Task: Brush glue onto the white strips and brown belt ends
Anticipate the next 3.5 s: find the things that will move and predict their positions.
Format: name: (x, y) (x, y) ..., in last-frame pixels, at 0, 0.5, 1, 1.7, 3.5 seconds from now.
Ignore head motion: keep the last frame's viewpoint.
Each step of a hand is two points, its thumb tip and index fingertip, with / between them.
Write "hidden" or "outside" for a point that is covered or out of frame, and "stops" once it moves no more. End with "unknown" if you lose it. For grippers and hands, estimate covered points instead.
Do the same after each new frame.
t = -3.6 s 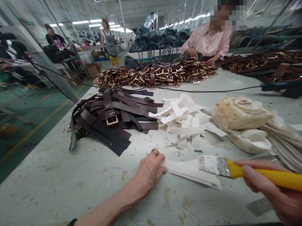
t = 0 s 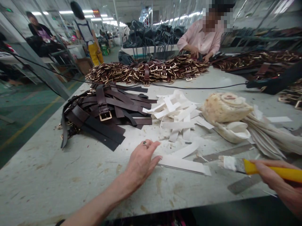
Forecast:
yellow-handled glue brush: hidden hidden (207, 158) (185, 153) (227, 173)
white strip: (183, 164) (192, 150) (170, 123) (170, 123) hidden
white strip: hidden (180, 162) (174, 158) (175, 153) hidden
left hand: (156, 156)/(158, 147) (166, 146)/(165, 147) (152, 163)/(152, 161) (152, 162)/(158, 152) (160, 176)/(166, 172)

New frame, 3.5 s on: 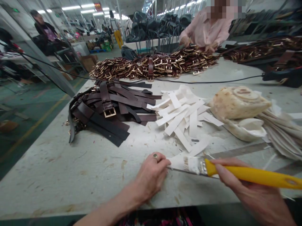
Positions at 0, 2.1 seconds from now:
yellow-handled glue brush: (238, 173) (257, 173)
white strip: (189, 163) (187, 157)
right hand: (217, 169)/(214, 166) (232, 168)/(231, 165)

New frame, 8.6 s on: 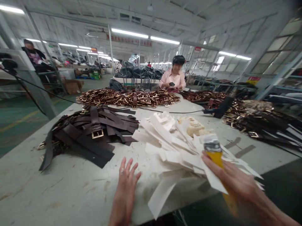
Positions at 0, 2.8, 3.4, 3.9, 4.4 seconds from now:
yellow-handled glue brush: (218, 166) (217, 148) (228, 146) (192, 147) (260, 167)
bundle of white strips: (189, 160) (170, 168) stops
left hand: (123, 167)/(125, 159) (138, 180)/(134, 163) (138, 183)/(133, 165) (139, 189)/(135, 170) (133, 192)/(140, 191)
right hand: (218, 177)/(203, 161) (213, 149)/(215, 146) (224, 145)/(227, 142) (187, 155)/(182, 144) (250, 157)/(232, 147)

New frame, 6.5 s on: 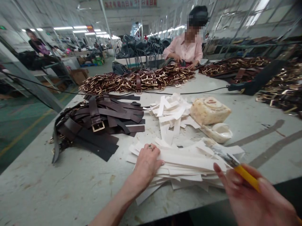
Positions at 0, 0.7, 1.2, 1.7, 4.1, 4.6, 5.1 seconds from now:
yellow-handled glue brush: (243, 173) (215, 193) (185, 200) hidden hidden (187, 198) (240, 195)
white strip: (182, 159) (182, 158) (187, 168) (187, 171) (147, 118) stops
white strip: hidden hidden hidden hidden (187, 156) (186, 166) (180, 166)
left hand: (161, 162)/(162, 159) (165, 171)/(166, 164) (162, 172)/(163, 156) (160, 173)/(159, 153) (170, 157)/(169, 159) (164, 168)/(163, 164) (160, 167)/(164, 159)
right hand: (256, 181)/(243, 169) (214, 197)/(216, 183) (184, 202)/(178, 190) unknown

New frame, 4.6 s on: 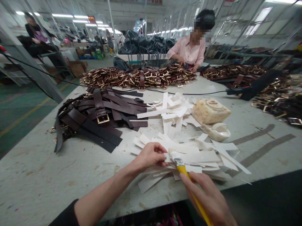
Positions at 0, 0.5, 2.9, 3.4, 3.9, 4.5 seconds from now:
yellow-handled glue brush: (190, 185) (239, 181) hidden hidden (242, 170) (183, 182)
white strip: (190, 158) (183, 157) hidden hidden hidden hidden
white strip: hidden hidden (165, 117) (150, 114) stops
left hand: (169, 159)/(168, 155) (164, 158)/(167, 151) (154, 114)/(157, 114) (163, 115)/(165, 113) (168, 153)/(165, 145) (163, 156)/(163, 142)
right hand: (191, 187)/(181, 179) (225, 182)/(222, 172) unknown

